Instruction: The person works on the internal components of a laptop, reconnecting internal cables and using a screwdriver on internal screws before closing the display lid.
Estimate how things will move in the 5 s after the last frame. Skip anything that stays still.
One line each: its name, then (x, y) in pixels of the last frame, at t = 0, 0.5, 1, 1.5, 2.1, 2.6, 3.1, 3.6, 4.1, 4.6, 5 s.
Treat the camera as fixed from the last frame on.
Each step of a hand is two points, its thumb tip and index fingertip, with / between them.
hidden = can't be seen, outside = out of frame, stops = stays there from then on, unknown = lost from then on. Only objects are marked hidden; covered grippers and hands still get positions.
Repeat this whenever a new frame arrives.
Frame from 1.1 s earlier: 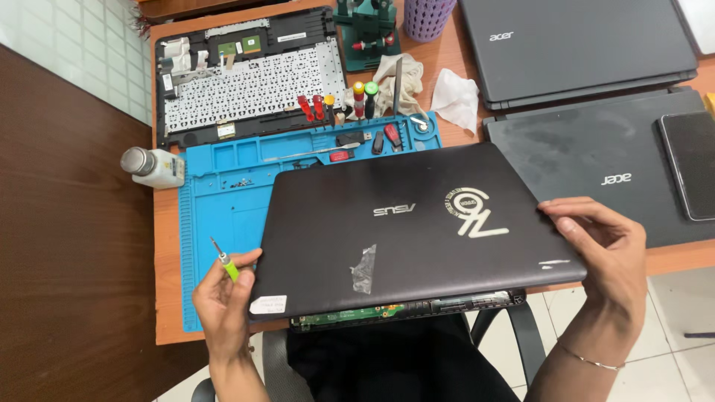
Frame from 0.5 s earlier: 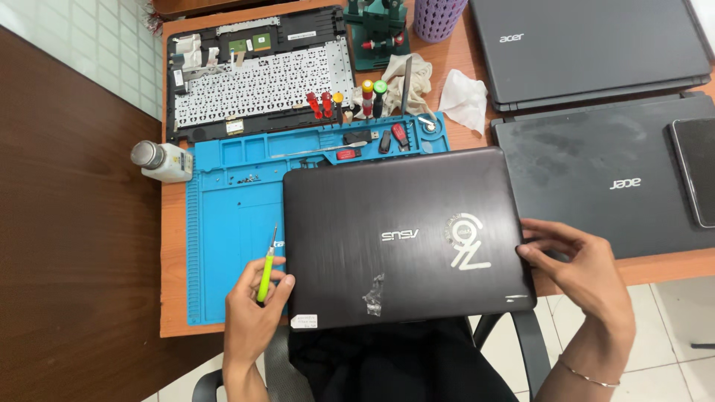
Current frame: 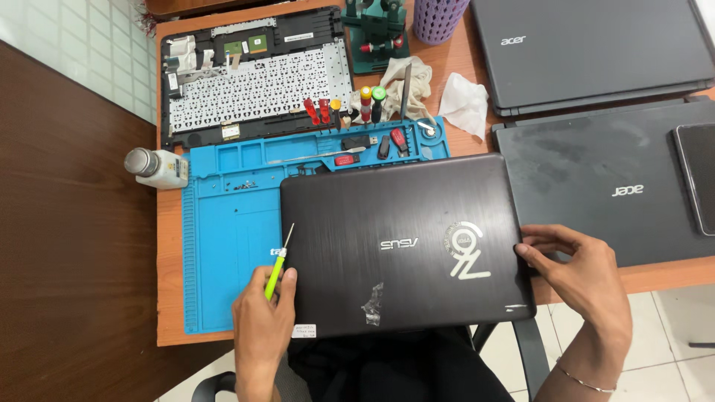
lime green screwdriver: (276, 270) (278, 248) (312, 180) (333, 94) (343, 83) (349, 90) (349, 96) (353, 102) stops
left hand: (292, 269)/(283, 279) (270, 259)/(276, 251) (302, 188)/(302, 179) (332, 85)/(329, 79) (356, 82)/(350, 77) (359, 90)/(355, 85) (359, 97)/(353, 90) (351, 100)/(340, 72) (271, 198)/(268, 193) (289, 239)/(279, 237) (288, 239)/(279, 237)
right hand: (521, 248)/(527, 233) (519, 238)/(526, 226) (428, 187)/(431, 161) (388, 159)/(389, 133) (387, 151)/(385, 128) (385, 152)/(386, 130) (385, 153)/(387, 129) (389, 156)/(390, 130) (482, 166)/(501, 138) (495, 202)/(514, 183) (493, 199)/(511, 180)

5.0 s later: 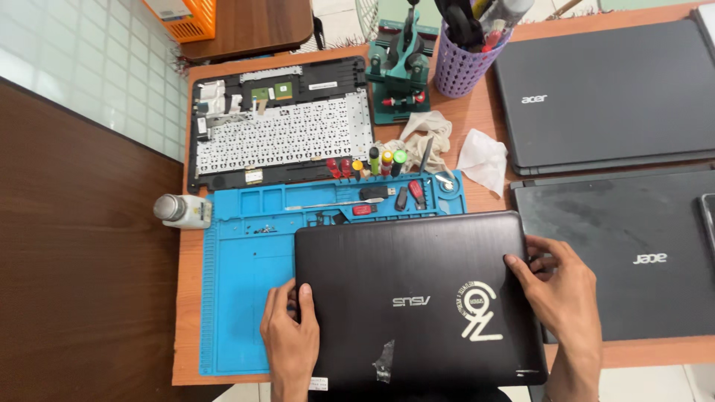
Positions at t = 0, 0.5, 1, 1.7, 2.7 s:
dark ASUS laptop: (416, 301) (403, 274) stops
left hand: (305, 286)/(296, 281) (295, 261)/(288, 257) (300, 270)/(283, 256) (311, 282)/(286, 259) (411, 362)/(414, 349)
right hand: (509, 258)/(527, 238) (493, 232)/(512, 212) (489, 237)/(511, 209) (486, 247)/(509, 213) (494, 257)/(513, 220)

